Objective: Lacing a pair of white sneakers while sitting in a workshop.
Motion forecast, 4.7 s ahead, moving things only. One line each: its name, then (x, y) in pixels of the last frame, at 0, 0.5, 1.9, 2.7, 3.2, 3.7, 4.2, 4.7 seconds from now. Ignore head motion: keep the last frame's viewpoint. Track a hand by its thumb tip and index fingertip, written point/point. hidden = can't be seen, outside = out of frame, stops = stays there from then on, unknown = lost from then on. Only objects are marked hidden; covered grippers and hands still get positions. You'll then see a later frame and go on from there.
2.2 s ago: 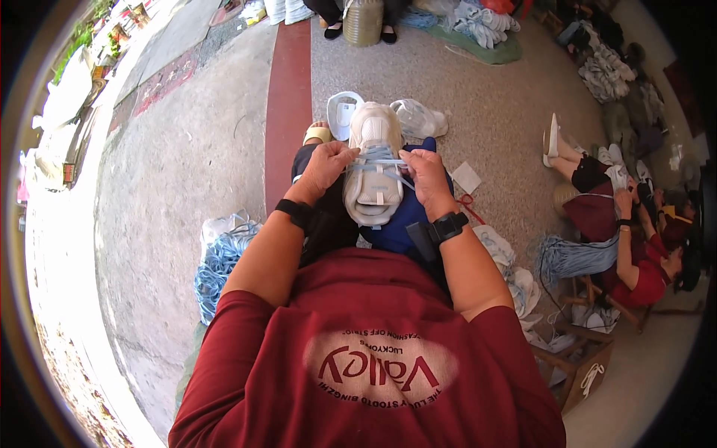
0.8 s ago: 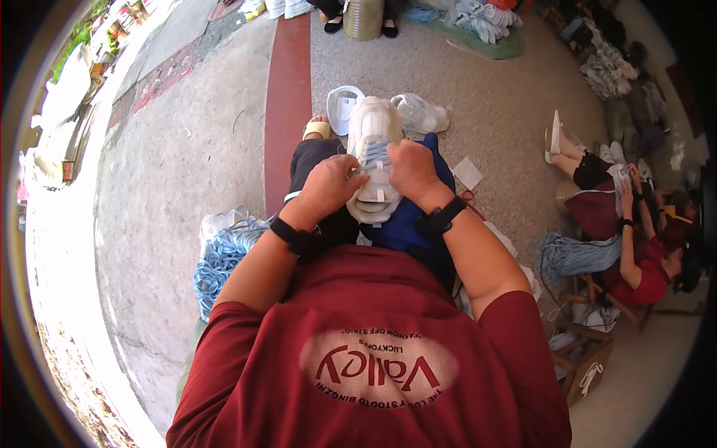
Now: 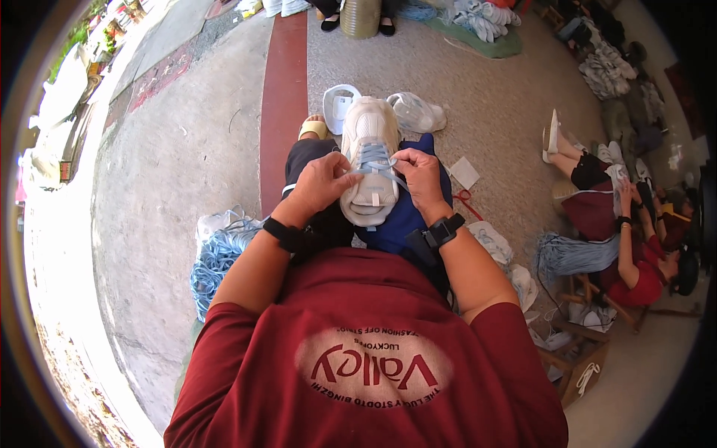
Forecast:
left hand: (358, 177)/(344, 172) (352, 171)/(339, 170) (306, 194)/(299, 195) (270, 160)/(265, 167) (267, 185)/(258, 190) (195, 237)/(195, 238) (184, 264)/(181, 267) (338, 199)/(339, 200)
right hand: (392, 164)/(392, 158) (379, 174)/(392, 164) (391, 163)/(389, 157) (386, 168)/(391, 163) (410, 169)/(415, 169) (532, 232)/(532, 234) (535, 280)/(535, 284) (398, 170)/(405, 174)

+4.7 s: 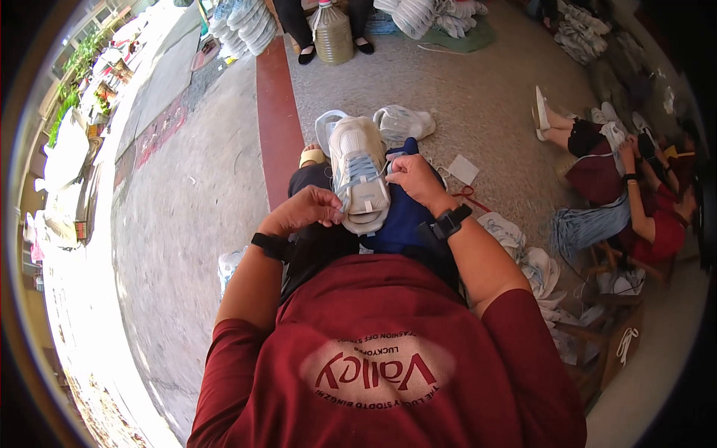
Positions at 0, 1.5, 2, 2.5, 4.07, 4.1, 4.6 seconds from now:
left hand: (337, 214)/(338, 215) (338, 178)/(339, 183) (349, 181)/(345, 185) (352, 193)/(344, 189) (286, 207)/(286, 198) (297, 203)/(295, 194) (344, 169)/(346, 173)
right hand: (387, 178)/(395, 179) (358, 204)/(358, 201) (362, 184)/(357, 178) (356, 187)/(354, 185) (435, 188)/(437, 178) (425, 186)/(427, 176) (392, 161)/(388, 160)

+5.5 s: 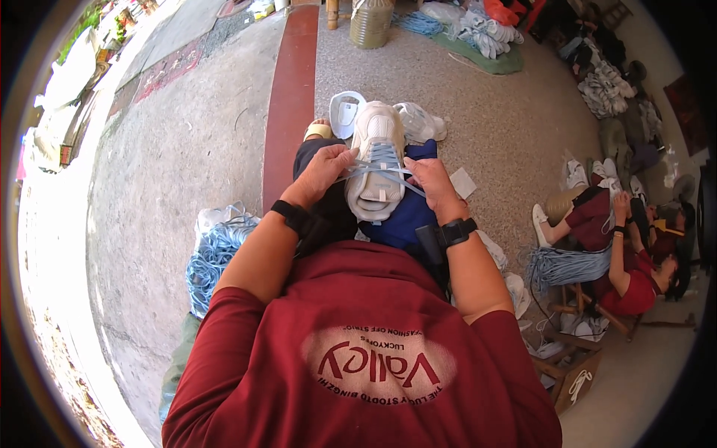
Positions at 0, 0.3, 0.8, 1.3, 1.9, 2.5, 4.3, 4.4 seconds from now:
left hand: (357, 150)/(357, 163) (341, 156)/(337, 164) (279, 176)/(275, 176) (175, 205)/(175, 207) (319, 195)/(316, 198) (355, 164)/(349, 169) (350, 174)/(349, 173) (349, 174)/(349, 173)
right hand: (405, 162)/(404, 169) (425, 173)/(428, 172) (483, 212)/(484, 219) (553, 248)/(553, 253) (432, 211)/(436, 213) (394, 170)/(400, 174) (362, 179)/(363, 178) (361, 179)/(363, 179)

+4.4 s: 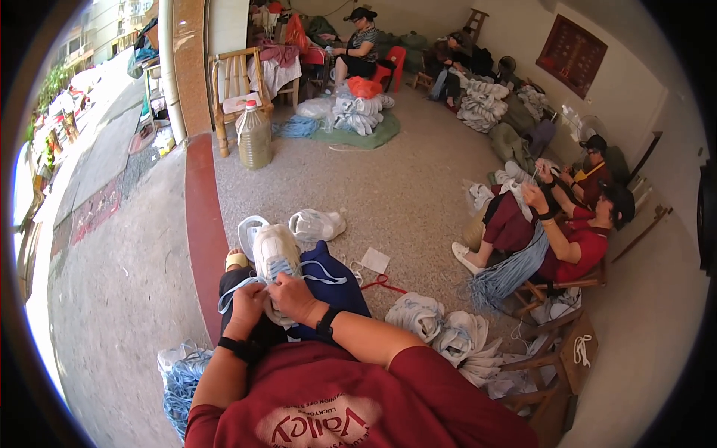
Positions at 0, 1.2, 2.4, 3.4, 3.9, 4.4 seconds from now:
left hand: (264, 292)/(265, 291) (290, 297)/(288, 295) (270, 300)/(268, 300) (191, 330)/(192, 331) (184, 351)/(185, 351) (257, 319)/(259, 327)
right hand: (274, 294)/(275, 293) (343, 275)/(349, 288) (363, 297)/(369, 306) (402, 284)/(402, 280) (426, 256)/(428, 257) (305, 286)/(309, 284)

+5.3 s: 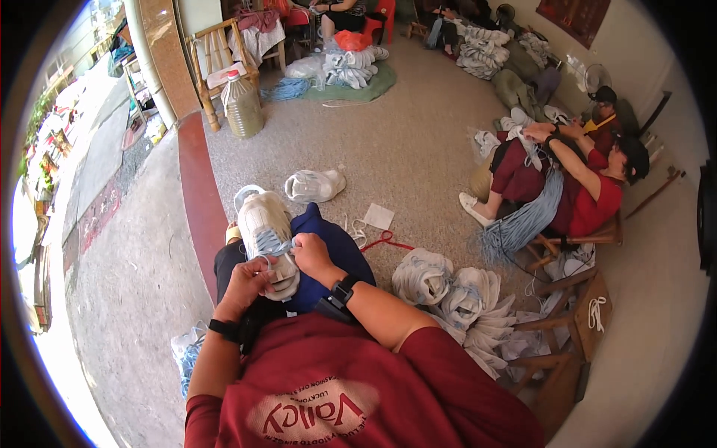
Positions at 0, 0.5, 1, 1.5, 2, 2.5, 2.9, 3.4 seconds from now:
left hand: (270, 273)/(272, 276) (278, 271)/(277, 276) (286, 259)/(283, 261) (247, 283)/(246, 285) (245, 267)/(247, 266) (263, 256)/(257, 261) (262, 263)/(255, 268) (264, 274)/(258, 270)
right hand: (290, 249)/(297, 249) (287, 245)/(296, 249) (288, 253)/(292, 256) (276, 268)/(276, 266) (280, 267)/(273, 260) (283, 265)/(273, 258) (279, 266)/(269, 259) (267, 267)/(271, 266)

